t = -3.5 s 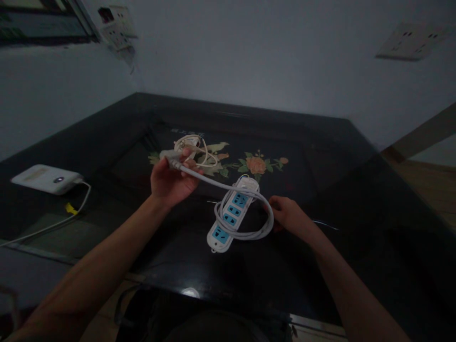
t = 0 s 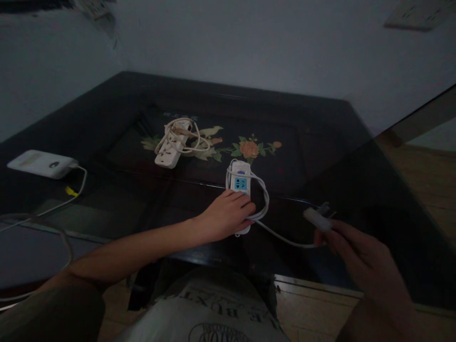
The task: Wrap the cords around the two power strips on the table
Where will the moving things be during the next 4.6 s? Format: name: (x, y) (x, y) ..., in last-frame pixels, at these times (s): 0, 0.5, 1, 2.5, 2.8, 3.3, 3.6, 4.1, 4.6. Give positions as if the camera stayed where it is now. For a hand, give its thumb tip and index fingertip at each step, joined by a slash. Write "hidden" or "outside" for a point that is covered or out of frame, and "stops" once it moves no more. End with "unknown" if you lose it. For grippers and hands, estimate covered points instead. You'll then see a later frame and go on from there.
white power strip with blue sockets and cord: (241, 197) (242, 197) (244, 201) (246, 203) stops
left hand: (252, 222)/(250, 213) (253, 215)/(253, 209) (252, 211)/(254, 207) (91, 139)/(89, 138) (127, 146)/(137, 140) (218, 149)/(221, 155) (219, 146)/(232, 135) (248, 144)/(257, 141) (253, 145)/(261, 138)
right hand: (323, 230)/(313, 232) (283, 224)/(277, 223) (265, 214)/(260, 220) (277, 213)/(264, 211) (278, 212)/(267, 212) (279, 212)/(267, 211) (280, 212)/(267, 212) (279, 211)/(267, 212) (283, 211)/(267, 208)

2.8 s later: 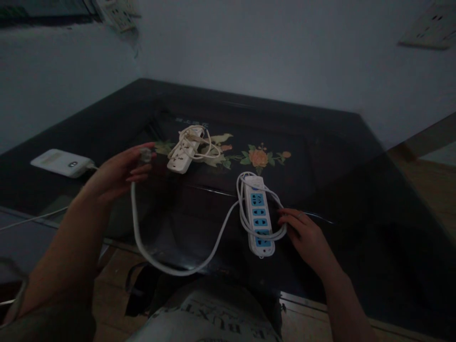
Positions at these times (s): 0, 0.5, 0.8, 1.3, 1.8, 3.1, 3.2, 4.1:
white power strip with blue sockets and cord: (259, 215) (259, 215) (259, 215) (258, 216) (258, 215) (265, 212) (266, 214) (336, 245)
left hand: (144, 151)/(154, 146) (230, 157)/(232, 163) (230, 155)/(243, 144) (259, 153)/(267, 151) (264, 155)/(272, 148) (235, 201)/(235, 201) (237, 201)/(237, 201) (255, 180)/(257, 179)
right hand: (288, 225)/(277, 225) (290, 225)/(277, 224) (290, 226)/(277, 224) (290, 225)/(277, 224) (295, 224)/(278, 221) (267, 240)/(267, 219) (270, 246)/(270, 226) (321, 278)/(345, 261)

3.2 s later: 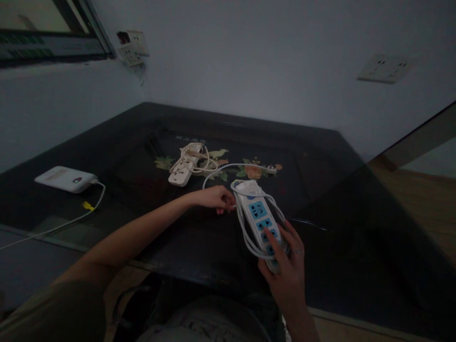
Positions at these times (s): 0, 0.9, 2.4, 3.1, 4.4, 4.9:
white power strip with blue sockets and cord: (261, 221) (323, 245) (279, 222) stops
left hand: (235, 211)/(234, 211) (250, 190)/(252, 189) (251, 208)/(254, 210) (245, 224)/(260, 219) (254, 221)/(259, 218) (254, 241)/(268, 249)
right hand: (267, 252)/(265, 230) (315, 279)/(332, 259) (244, 245)/(245, 226) (248, 232)/(240, 227) (280, 248)/(289, 234) (283, 245)/(291, 229)

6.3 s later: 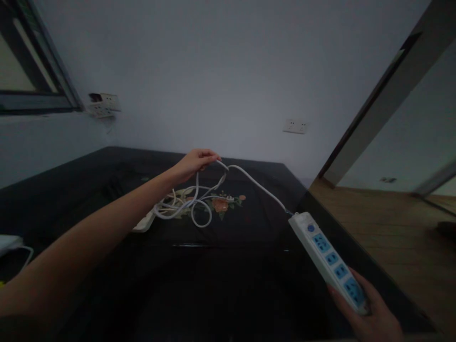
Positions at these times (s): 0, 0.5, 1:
white power strip with blue sockets and cord: (328, 258) (271, 260) (250, 264)
left hand: (219, 159)/(220, 161) (213, 139)/(215, 142) (240, 172)/(241, 170)

